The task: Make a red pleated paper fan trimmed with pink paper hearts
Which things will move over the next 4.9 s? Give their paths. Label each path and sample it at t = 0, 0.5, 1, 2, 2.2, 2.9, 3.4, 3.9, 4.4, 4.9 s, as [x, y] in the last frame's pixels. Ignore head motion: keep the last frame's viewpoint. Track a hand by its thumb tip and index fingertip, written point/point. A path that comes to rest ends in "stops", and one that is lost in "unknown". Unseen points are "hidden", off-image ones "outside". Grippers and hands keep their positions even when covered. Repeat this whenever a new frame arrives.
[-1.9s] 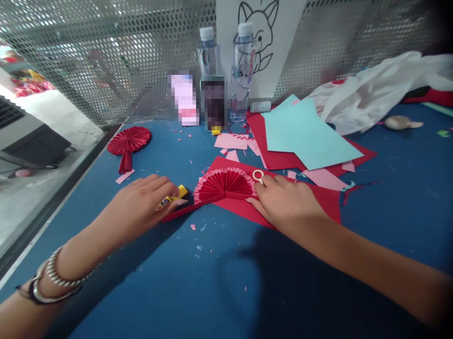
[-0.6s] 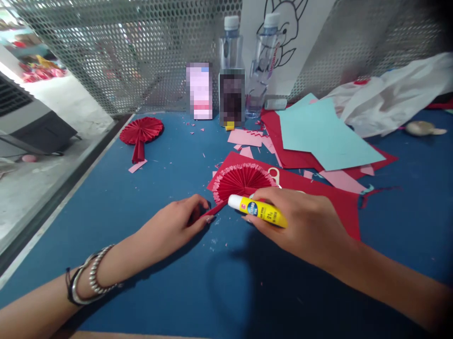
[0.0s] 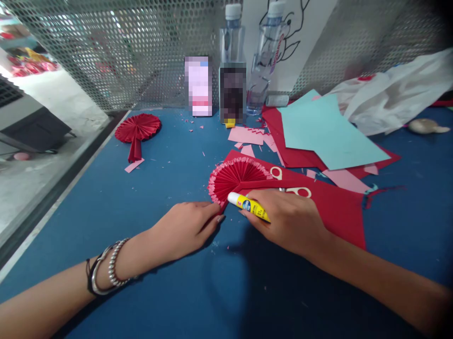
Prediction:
red pleated paper fan with pink heart trim: [237, 177] [234, 176] [230, 180] [231, 179] [216, 177] [226, 239] [225, 242] [228, 238] [223, 246] [226, 245]
yellow and white glue stick: [249, 206] [260, 195] [260, 195] [282, 172] [301, 147] [265, 189] [262, 193] [298, 173] [267, 205] [264, 207]
left hand: [221, 218]/[218, 223] [220, 211]/[228, 157] [216, 196]/[225, 170] [228, 183]/[230, 175] [226, 169]/[224, 181] [257, 215]/[254, 239] [257, 212]/[257, 238] [255, 216]/[255, 234] [260, 232]/[262, 234] [255, 223]/[260, 230]
right hand: [249, 209]/[250, 195] [257, 196]/[261, 186] [258, 200]/[254, 191] [277, 177]/[269, 169] [301, 157]/[306, 140] [257, 156]/[265, 190] [255, 169]/[264, 198] [302, 144]/[305, 182] [254, 182]/[271, 217] [251, 188]/[269, 216]

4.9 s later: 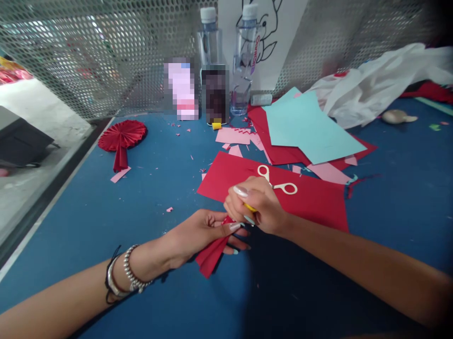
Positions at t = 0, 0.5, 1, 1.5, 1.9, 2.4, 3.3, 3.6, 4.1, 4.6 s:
red pleated paper fan with pink heart trim: [215, 249] [216, 243] [213, 251] [216, 244] [219, 238] [206, 195] [215, 197] [216, 198] [216, 207] [222, 258]
yellow and white glue stick: [248, 208] [252, 193] [243, 209] [249, 196] [266, 150] [279, 125] [213, 148] [225, 150] stops
left hand: [242, 224]/[249, 230] [243, 221]/[248, 228] [243, 226]/[248, 232] [242, 223]/[248, 228] [242, 220]/[248, 227] [196, 189]/[211, 199] [180, 224]/[195, 209] [182, 221]/[193, 206] [173, 223]/[189, 214] [169, 211]/[192, 221]
right hand: [233, 191]/[253, 217] [241, 172]/[256, 199] [226, 192]/[250, 224] [236, 177]/[252, 204] [279, 131]/[270, 146] [305, 86]/[296, 114] [216, 162]/[217, 153] [220, 164]/[223, 152] [256, 191]/[248, 185] [262, 206]/[255, 215]

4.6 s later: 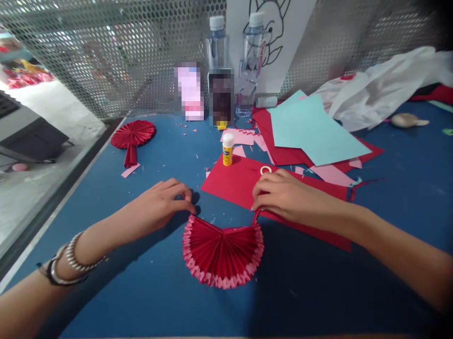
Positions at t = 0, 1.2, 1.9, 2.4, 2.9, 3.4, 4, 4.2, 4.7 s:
red pleated paper fan with pink heart trim: [223, 250] [229, 263] [228, 251] stops
left hand: [175, 204]/[196, 215] [227, 200]/[233, 195] [250, 267]/[245, 211] [244, 256]/[249, 217] [229, 235]/[236, 231] [235, 236]/[238, 228] [237, 234]/[239, 229] [237, 233]/[239, 231] [237, 231]/[236, 233]
right hand: [263, 203]/[256, 212] [248, 202]/[244, 203] [277, 247]/[272, 231] [261, 240]/[255, 221] [260, 236]/[257, 227] [263, 235]/[256, 226] [262, 231]/[257, 226] [262, 230]/[259, 229] [271, 234]/[265, 228]

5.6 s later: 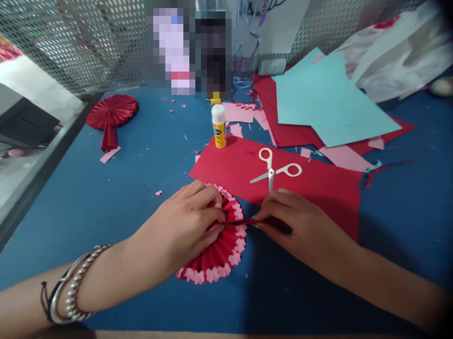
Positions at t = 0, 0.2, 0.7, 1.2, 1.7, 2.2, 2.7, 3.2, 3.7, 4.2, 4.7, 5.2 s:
red pleated paper fan with pink heart trim: [215, 243] [216, 247] [218, 247] [215, 235] [216, 242] [217, 245] [214, 238] [213, 238] [211, 246] [212, 249] [209, 254] [209, 242]
left hand: [223, 221]/[223, 226] [233, 224]/[232, 230] [231, 223]/[227, 227] [207, 222]/[201, 231] [221, 222]/[220, 230] [230, 221]/[230, 228] [222, 218]/[216, 226] [218, 222]/[215, 228] [227, 219]/[225, 225] [230, 224]/[225, 228] [228, 222]/[221, 227] [208, 221]/[203, 229]
right hand: [261, 221]/[259, 223] [259, 222]/[255, 223] [256, 223]/[255, 225] [256, 224]/[253, 226] [255, 223]/[252, 224] [256, 221]/[248, 217] [265, 219]/[258, 215] [268, 219]/[266, 225] [256, 227]/[251, 221] [246, 226]/[245, 224] [247, 223]/[252, 234] [243, 221]/[248, 231]

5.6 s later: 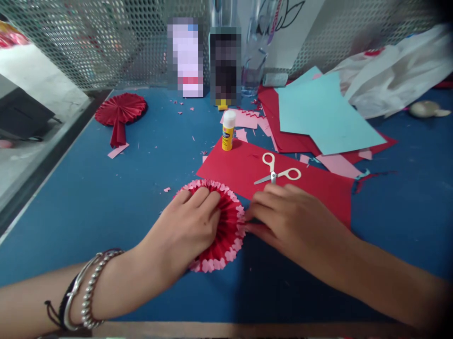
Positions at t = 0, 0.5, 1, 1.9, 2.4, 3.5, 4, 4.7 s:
red pleated paper fan with pink heart trim: [218, 230] [215, 229] [196, 205] [180, 192] [179, 192] [171, 202] [168, 205] [168, 207]
yellow and white glue stick: [228, 130] [228, 130] [228, 130] [242, 140] [255, 245] [246, 239] [246, 244] [269, 242]
left hand: [208, 214]/[209, 223] [209, 218]/[212, 224] [165, 216]/[175, 199] [229, 235]/[233, 231] [233, 243]/[229, 238] [241, 264]/[233, 221] [239, 233]/[225, 228] [241, 247]/[229, 227]
right hand: [251, 223]/[256, 221] [274, 224]/[270, 231] [253, 224]/[251, 224] [235, 142]/[235, 138] [270, 243]/[253, 233] [262, 241]/[246, 229] [259, 241]/[247, 236] [285, 232]/[263, 228]

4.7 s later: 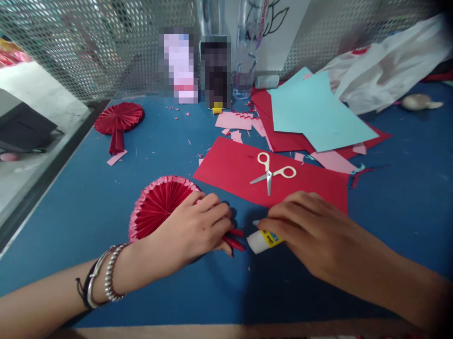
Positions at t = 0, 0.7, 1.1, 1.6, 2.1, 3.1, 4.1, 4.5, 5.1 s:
red pleated paper fan with pink heart trim: [165, 210] [166, 210] [165, 212] [164, 212] [154, 202] [165, 233] [172, 230] [171, 226] [163, 212]
yellow and white glue stick: [265, 240] [284, 211] [283, 206] [286, 201] [284, 201] [227, 252] [220, 235] [225, 161] [186, 105]
left hand: [238, 247]/[226, 228] [236, 229]/[242, 233] [240, 242]/[235, 232] [244, 241]/[240, 237] [212, 235]/[208, 229] [175, 218]/[190, 213] [185, 219]/[186, 225] [182, 218]/[183, 223] [187, 216]/[181, 222]
right hand: [280, 230]/[259, 227] [296, 206]/[277, 200] [296, 204]/[277, 196] [290, 205]/[278, 193] [288, 205]/[277, 194] [227, 250]/[218, 227] [228, 229]/[214, 221] [226, 164]/[212, 155] [191, 105]/[188, 95]

